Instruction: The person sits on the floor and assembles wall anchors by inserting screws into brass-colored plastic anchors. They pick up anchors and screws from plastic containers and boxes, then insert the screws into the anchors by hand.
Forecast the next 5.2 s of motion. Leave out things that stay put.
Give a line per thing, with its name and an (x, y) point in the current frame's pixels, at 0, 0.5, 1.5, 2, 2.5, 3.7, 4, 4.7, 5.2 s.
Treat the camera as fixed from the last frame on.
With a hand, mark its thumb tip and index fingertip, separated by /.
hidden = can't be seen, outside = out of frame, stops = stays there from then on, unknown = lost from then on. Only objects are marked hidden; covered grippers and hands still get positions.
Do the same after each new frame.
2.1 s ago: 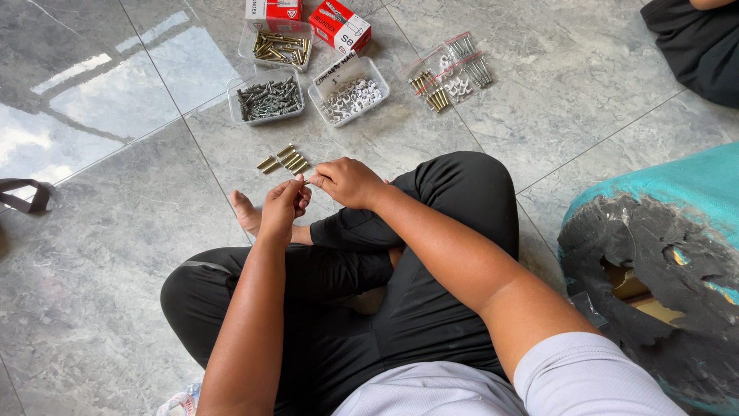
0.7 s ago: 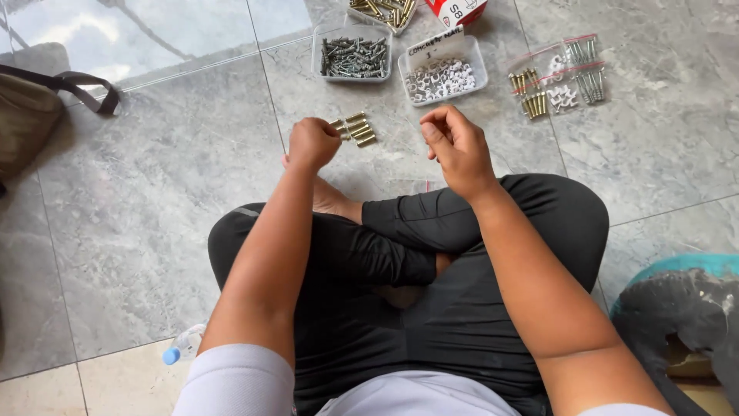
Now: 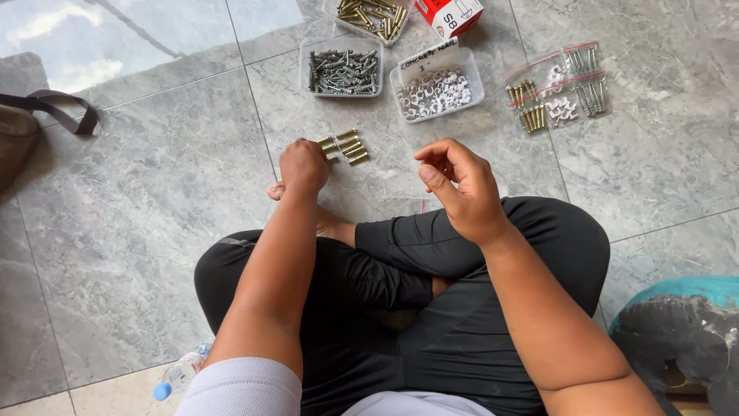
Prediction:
left hand: (321, 163)/(322, 164) (323, 162)/(319, 160) (324, 159)/(321, 157) (325, 159)/(321, 156) (327, 159)/(322, 154) (396, 221)/(395, 203) (401, 219)/(395, 201) (414, 232)/(401, 219) (416, 231)/(402, 218)
right hand: (424, 164)/(417, 157) (418, 170)/(416, 163) (420, 166)/(415, 166) (421, 166)/(415, 166) (422, 167)/(416, 165) (414, 156)/(410, 153) (420, 123)/(419, 116) (385, 18)/(380, 11) (373, 25)/(375, 23)

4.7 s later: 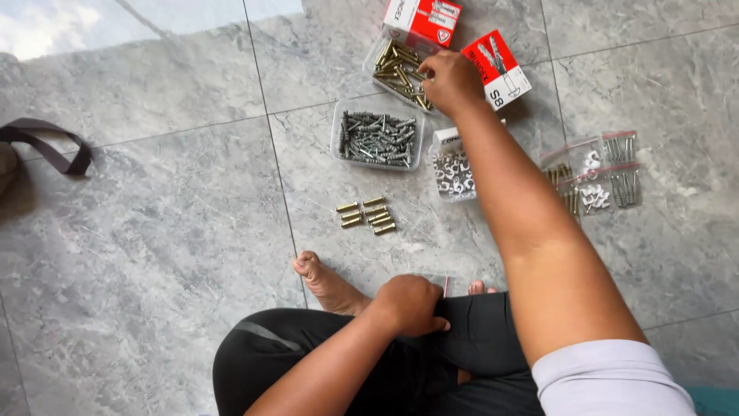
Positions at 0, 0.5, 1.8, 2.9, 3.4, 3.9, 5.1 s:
right hand: (425, 81)/(420, 73) (408, 81)/(411, 79) (414, 81)/(410, 78) (420, 92)/(403, 93) (431, 86)/(419, 96) (428, 92)/(412, 95) (415, 61)/(403, 67)

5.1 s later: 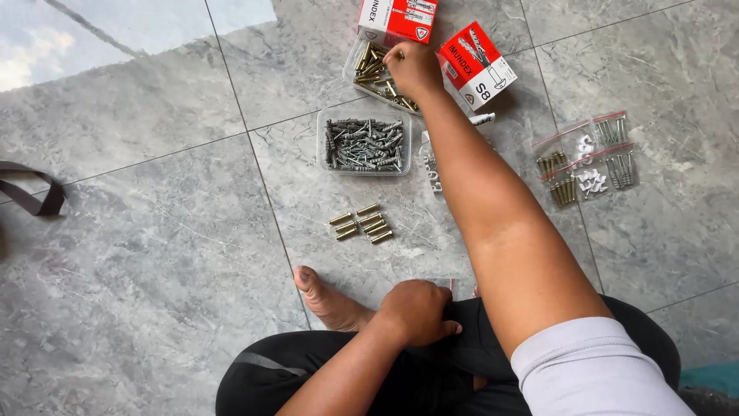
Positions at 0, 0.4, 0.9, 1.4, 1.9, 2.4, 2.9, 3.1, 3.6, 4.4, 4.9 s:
handful of brass anchors and screws: (400, 55) (391, 72) hidden hidden hidden hidden hidden hidden hidden (456, 221) (433, 333)
left hand: (458, 329)/(440, 304) (458, 330)/(441, 305) (454, 329)/(436, 312) (452, 330)/(440, 309) (453, 330)/(441, 310) (453, 330)/(442, 311) (454, 331)/(437, 312) (455, 330)/(438, 310) (454, 330)/(439, 308) (425, 261)/(424, 248) (381, 312)/(379, 297)
right hand: (395, 57)/(384, 65) (382, 76)/(380, 77) (380, 78)/(377, 83) (389, 88)/(387, 82) (391, 86)/(384, 85) (387, 86)/(390, 78) (395, 85)/(390, 85) (395, 82)/(388, 84) (392, 87)/(392, 82) (428, 236)/(430, 228) (400, 352)/(403, 342)

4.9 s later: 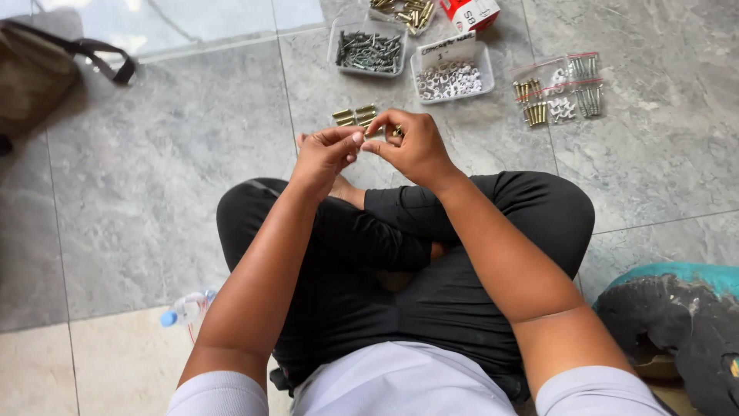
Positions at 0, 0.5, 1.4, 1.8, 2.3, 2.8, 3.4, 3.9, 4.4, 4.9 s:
handful of brass anchors and screws: (394, 132) (396, 153) (378, 168) (376, 166) (364, 151) (364, 147) (373, 150) (371, 155) (364, 161) (359, 155)
left hand: (360, 136)/(361, 132) (348, 162)/(366, 157) (381, 175)/(371, 171) (375, 166)/(373, 162) (368, 149)/(366, 147) (349, 142)/(349, 160) (355, 141)/(348, 164) (359, 140)/(355, 165) (358, 140)/(365, 173) (358, 143)/(350, 164)
right hand: (367, 147)/(370, 135) (392, 144)/(381, 142) (372, 152)/(359, 167) (376, 153)/(363, 162) (372, 160)/(369, 158) (371, 152)/(368, 157) (380, 145)/(387, 160) (378, 147)/(387, 161) (370, 155)/(378, 168) (391, 156)/(376, 150)

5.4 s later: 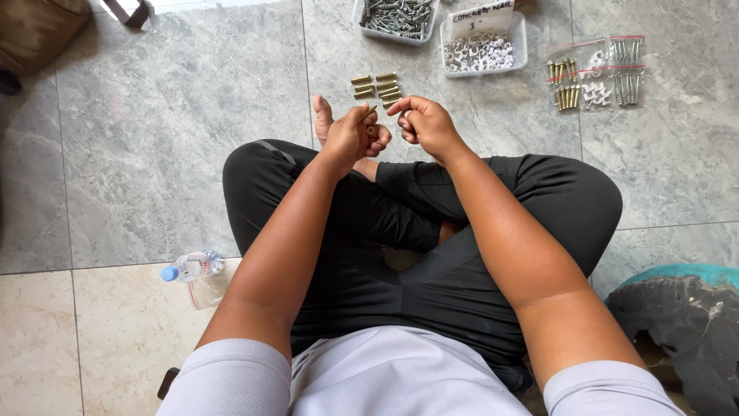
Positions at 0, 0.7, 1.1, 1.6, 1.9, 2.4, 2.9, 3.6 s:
left hand: (366, 104)/(367, 121) (366, 104)/(368, 120) (367, 104)/(368, 122) (374, 111)/(365, 130) (376, 108)/(366, 129) (383, 114)/(383, 125) (382, 116)/(385, 122) (367, 119)/(365, 128)
right hand: (408, 117)/(391, 111) (376, 133)/(379, 126) (378, 129)/(380, 127) (384, 115)/(383, 107) (385, 111)/(381, 108) (377, 125)/(380, 113) (375, 123)/(379, 110) (395, 107)/(389, 96)

